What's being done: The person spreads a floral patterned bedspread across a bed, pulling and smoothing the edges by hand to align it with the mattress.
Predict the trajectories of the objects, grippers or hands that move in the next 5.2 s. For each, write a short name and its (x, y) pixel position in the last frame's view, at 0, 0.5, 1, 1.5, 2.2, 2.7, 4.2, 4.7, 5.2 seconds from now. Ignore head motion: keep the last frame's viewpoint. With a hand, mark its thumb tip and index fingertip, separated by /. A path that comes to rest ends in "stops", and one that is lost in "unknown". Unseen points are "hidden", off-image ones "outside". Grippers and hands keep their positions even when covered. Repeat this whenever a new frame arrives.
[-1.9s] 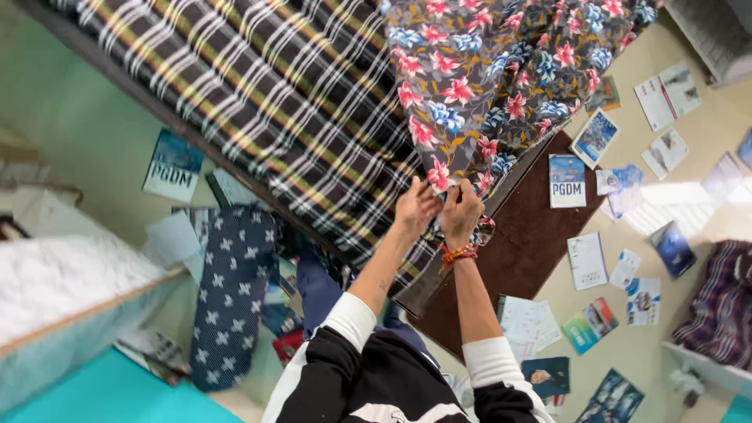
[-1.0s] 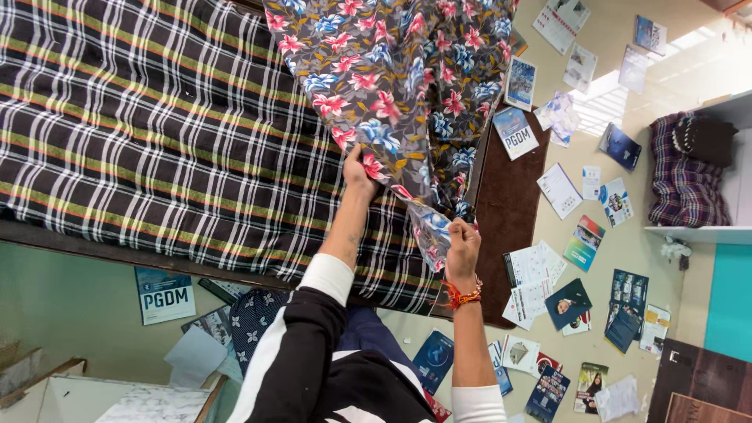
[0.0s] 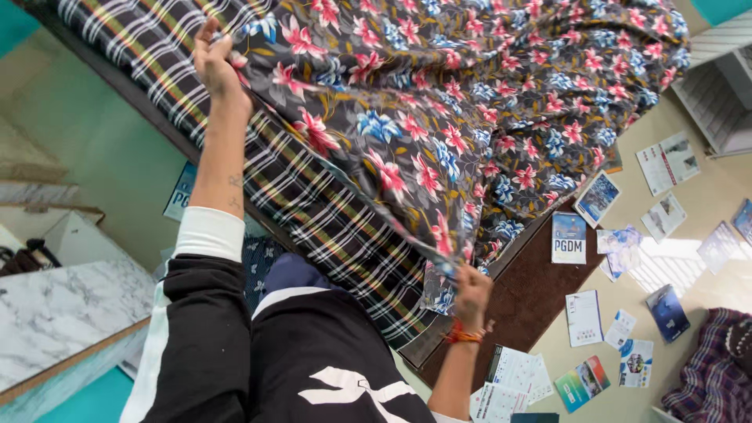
grey floral bedspread: (470, 100) (422, 81) (419, 50) (402, 30) (356, 55) (263, 16) outside outside outside
left hand: (231, 43)/(218, 22) (314, 181)/(320, 180) (324, 127)/(330, 131) outside (256, 170)/(257, 180) (202, 116)/(206, 132) outside outside outside
right hand: (454, 267)/(446, 280) (319, 219)/(328, 195) (324, 206)/(322, 200) (335, 189)/(344, 192) (286, 196)/(296, 179) (195, 126)/(195, 112) (79, 54)/(67, 55) outside outside

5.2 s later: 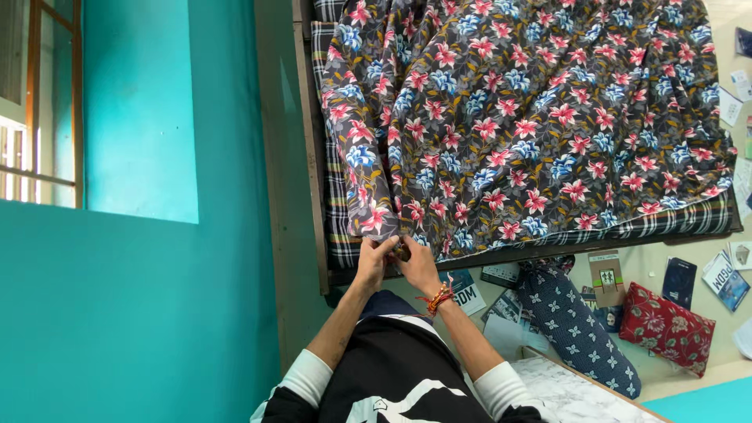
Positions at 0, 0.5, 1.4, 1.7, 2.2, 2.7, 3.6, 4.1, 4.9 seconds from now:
grey floral bedspread: (523, 118) (459, 144) (506, 139) (507, 134) (509, 118) (487, 108) (413, 112) (413, 107) (436, 20)
left hand: (390, 237)/(388, 234) (233, 176)/(231, 159) (325, 252)/(333, 255) (353, 262)/(358, 274) (328, 218)/(333, 228) (361, 169)/(362, 174) (316, 134)/(319, 156) (306, 131)/(300, 138) outside
right hand: (392, 256)/(398, 245) (413, 266)/(409, 258) (338, 275)/(338, 267) (346, 286)/(354, 277) (345, 254)/(347, 253) (360, 263)/(360, 259) (293, 278)/(305, 272) (292, 145)/(302, 136) (281, 96)/(288, 95)

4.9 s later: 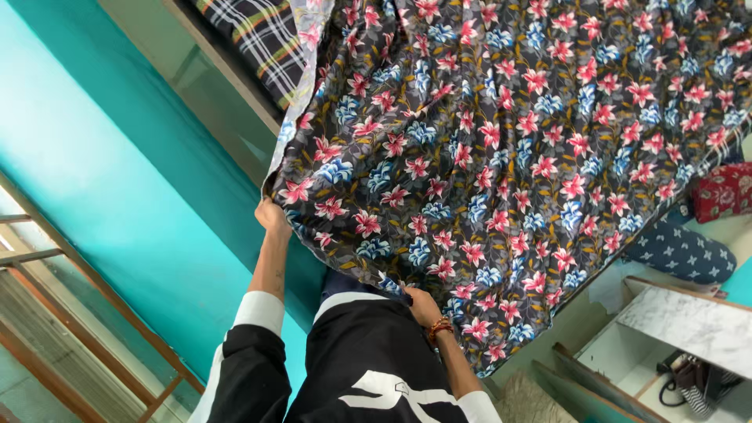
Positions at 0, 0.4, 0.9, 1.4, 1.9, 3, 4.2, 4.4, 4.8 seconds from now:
grey floral bedspread: (505, 147) (515, 124) (497, 93) (464, 78) (465, 61) (423, 40) (402, 22) outside outside
left hand: (268, 193)/(275, 190) (349, 215)/(349, 223) (339, 158)/(336, 165) (338, 135)/(339, 135) (270, 126)/(282, 119) (256, 72)/(274, 62) outside outside outside
right hand: (399, 300)/(399, 289) (353, 223)/(362, 217) (334, 210)/(337, 212) (326, 194)/(322, 191) (351, 216)/(349, 201) (259, 71)/(268, 63) (250, 118)/(253, 110) (208, 74)/(222, 67) outside

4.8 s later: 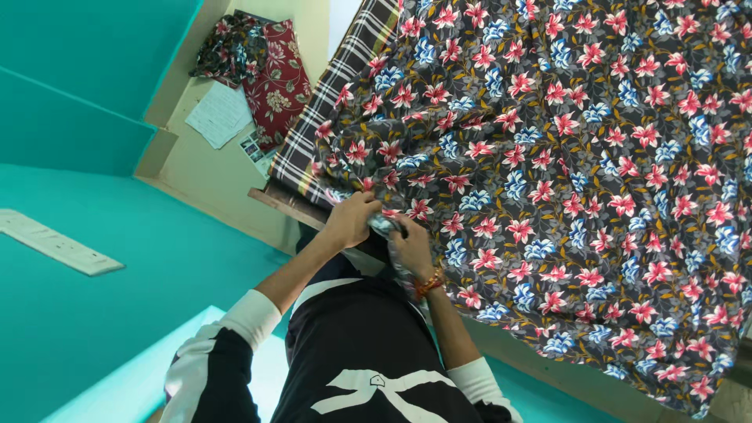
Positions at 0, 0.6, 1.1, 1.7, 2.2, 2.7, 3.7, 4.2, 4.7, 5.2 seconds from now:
grey floral bedspread: (558, 170) (500, 127) (487, 107) (389, 134) (352, 152) (344, 135) (410, 101) (536, 238) stops
left hand: (362, 225)/(380, 212) (306, 165)/(314, 162) (281, 200)/(300, 176) (247, 96)/(256, 97) (206, 146)/(212, 149) (217, 164)/(219, 165) (138, 92)/(138, 95) (167, 9)/(171, 12) outside outside
right hand: (389, 231)/(391, 222) (319, 218)/(336, 193) (306, 193)/(300, 193) (259, 241)/(259, 235) (238, 250)/(241, 251) (216, 249)/(221, 251) (214, 153)/(215, 159) (240, 70)/(241, 75) outside outside

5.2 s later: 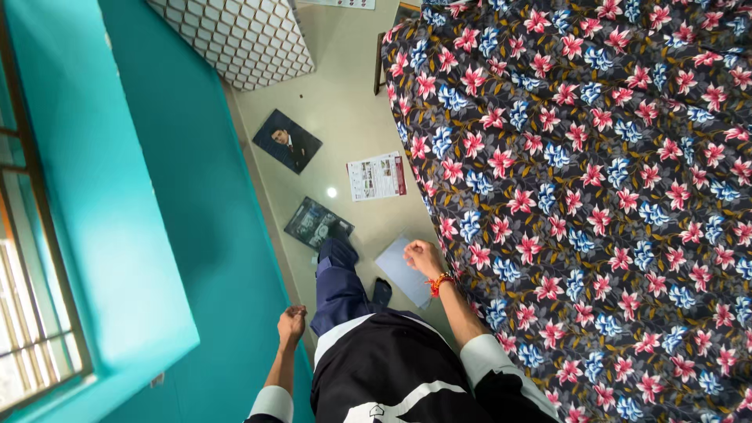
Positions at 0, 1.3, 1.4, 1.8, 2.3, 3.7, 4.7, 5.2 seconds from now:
grey floral bedspread: (587, 188) (587, 188) (587, 188) (587, 188) (504, 56) (498, 328) stops
left hand: (303, 304)/(305, 303) outside outside (424, 26)/(438, 15) outside outside outside outside
right hand: (405, 248)/(404, 251) (419, 18)/(416, 20) (428, 11)/(424, 12) (363, 13)/(362, 13) (387, 14)/(389, 14) outside outside outside

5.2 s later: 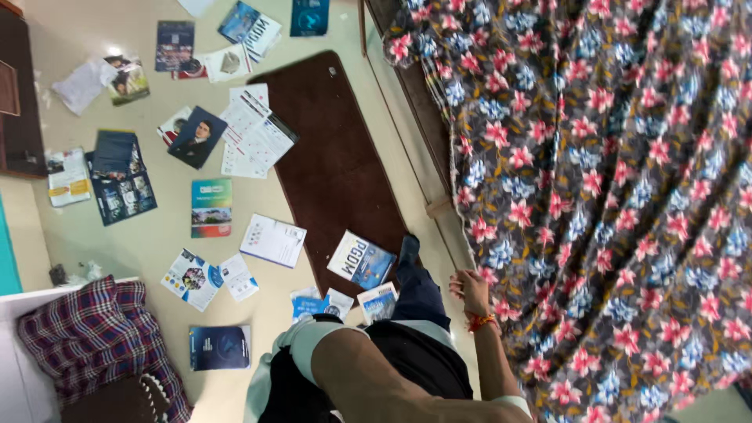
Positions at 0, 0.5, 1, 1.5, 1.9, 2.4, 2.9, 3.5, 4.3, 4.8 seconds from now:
grey floral bedspread: (611, 182) (611, 182) (611, 182) (611, 182) (554, 31) outside outside outside outside outside
left hand: outside (471, 121)/(503, 138) (383, 37)/(375, 48) (372, 58)/(372, 69) (390, 3)/(395, 19) outside outside outside outside outside
right hand: (460, 263)/(456, 264) (389, 149)/(389, 152) (424, 167)/(419, 168) (404, 64)/(404, 76) (398, 26)/(398, 25) outside outside outside (380, 4)/(379, 14) (378, 15)/(374, 21)

